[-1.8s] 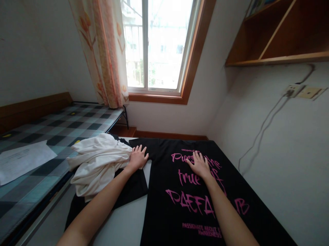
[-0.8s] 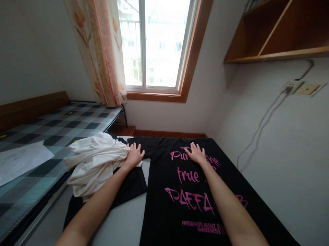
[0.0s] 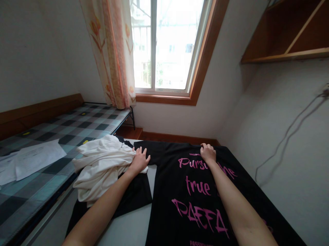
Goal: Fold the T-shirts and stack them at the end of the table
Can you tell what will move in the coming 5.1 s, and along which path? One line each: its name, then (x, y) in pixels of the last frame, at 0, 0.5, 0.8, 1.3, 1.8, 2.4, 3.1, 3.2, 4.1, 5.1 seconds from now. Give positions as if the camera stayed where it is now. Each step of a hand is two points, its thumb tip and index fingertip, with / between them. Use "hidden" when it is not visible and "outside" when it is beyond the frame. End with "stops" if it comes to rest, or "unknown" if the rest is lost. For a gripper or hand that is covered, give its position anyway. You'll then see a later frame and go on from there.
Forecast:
white T-shirt: (104, 166) (104, 166) (104, 166) (104, 166) (104, 166) (108, 168) (135, 173) (149, 183) stops
left hand: (150, 155)/(146, 148) (154, 158)/(155, 153) (160, 166)/(162, 160) (160, 163)/(159, 165) (158, 163)/(159, 164) (123, 163)/(122, 155) (157, 124)/(154, 114) (173, 147)/(176, 128) (150, 160)/(150, 160) (142, 156)/(145, 149)
right hand: (202, 147)/(201, 145) (199, 160)/(200, 153) (199, 159)/(200, 153) (201, 162)/(200, 158) (194, 165)/(196, 159) (194, 165)/(195, 159) (192, 163)/(189, 159) (194, 162)/(192, 156) (184, 169)/(182, 164) (178, 171)/(177, 171)

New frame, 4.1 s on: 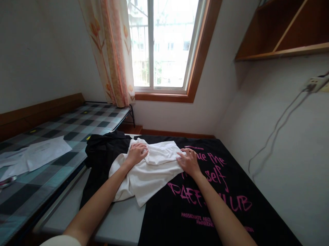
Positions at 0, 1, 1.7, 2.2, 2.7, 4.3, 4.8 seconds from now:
white T-shirt: (148, 167) (148, 169) (148, 169) (149, 169) (149, 169) (148, 169) (187, 167)
left hand: (148, 151)/(148, 151) (141, 147)/(143, 142) (144, 149)/(142, 140) (140, 144)/(139, 138) (137, 146)/(136, 139) (156, 133)/(165, 130) (177, 107)/(175, 98)
right hand: (178, 158)/(177, 154) (173, 159)/(172, 160) (188, 154)/(184, 148) (190, 151)/(188, 152) (188, 152)/(188, 155) (167, 167)/(169, 150) unknown

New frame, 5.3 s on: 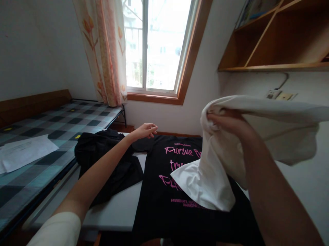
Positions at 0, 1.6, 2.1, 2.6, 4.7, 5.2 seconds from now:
white T-shirt: (226, 150) (196, 157) (179, 170) (181, 170) (179, 169) (179, 168)
left hand: (159, 129)/(158, 130) (147, 134)/(149, 131) (137, 143)/(139, 140) (153, 155)/(153, 146) (147, 167)/(152, 156) (159, 150)/(159, 146)
right hand: (204, 118)/(208, 114) (231, 122)/(231, 125) (209, 167)/(213, 168) (203, 167)/(203, 160) (191, 148)/(189, 146) (191, 166)/(187, 158)

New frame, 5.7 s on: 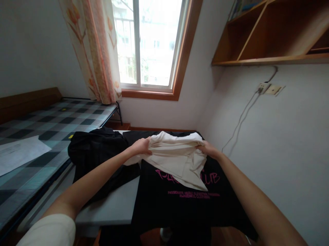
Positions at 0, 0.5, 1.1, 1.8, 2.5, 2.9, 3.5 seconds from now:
white T-shirt: (176, 157) (175, 147) (193, 159) (186, 187) (183, 180) (180, 181) (179, 162)
left hand: (152, 155)/(153, 142) (148, 135)/(151, 132) (158, 136)/(160, 134) (159, 151)/(156, 148) (145, 138)/(146, 137) (154, 142)/(152, 140) (155, 122)/(155, 124)
right hand: (194, 147)/(191, 145) (195, 145)/(195, 141) (225, 145)/(218, 139) (208, 158)/(211, 159) (205, 144)/(206, 143) (197, 149)/(200, 150) (224, 121)/(228, 121)

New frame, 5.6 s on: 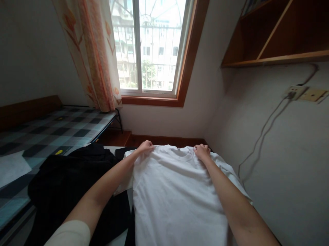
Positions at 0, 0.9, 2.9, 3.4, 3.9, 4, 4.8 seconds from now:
white T-shirt: (180, 195) (178, 195) (184, 203) (187, 200) (186, 196) (186, 195) (180, 189)
right hand: (194, 149)/(195, 148) (186, 150)/(187, 148) (243, 164)/(243, 165) unknown

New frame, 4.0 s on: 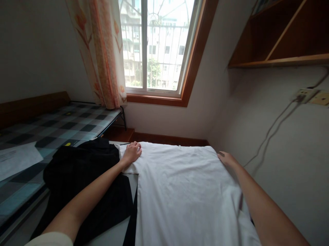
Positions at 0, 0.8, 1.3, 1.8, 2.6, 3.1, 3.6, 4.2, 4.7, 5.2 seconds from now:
white T-shirt: (186, 191) (181, 185) (183, 190) (183, 190) (183, 190) (195, 235) (195, 245) (202, 243) outside outside
left hand: (140, 149)/(141, 149) (140, 149)/(140, 149) (140, 148)/(140, 148) (139, 149)/(139, 149) (138, 202)/(139, 192) (142, 210)/(145, 197) (138, 235)/(143, 219) (143, 221)/(144, 206) (144, 210)/(149, 204) outside/(150, 214)
right hand: (217, 154)/(218, 152) (204, 148)/(203, 149) (192, 147)/(194, 146) (190, 155)/(194, 151) (190, 192)/(191, 179) (257, 245)/(260, 242) outside outside outside unknown

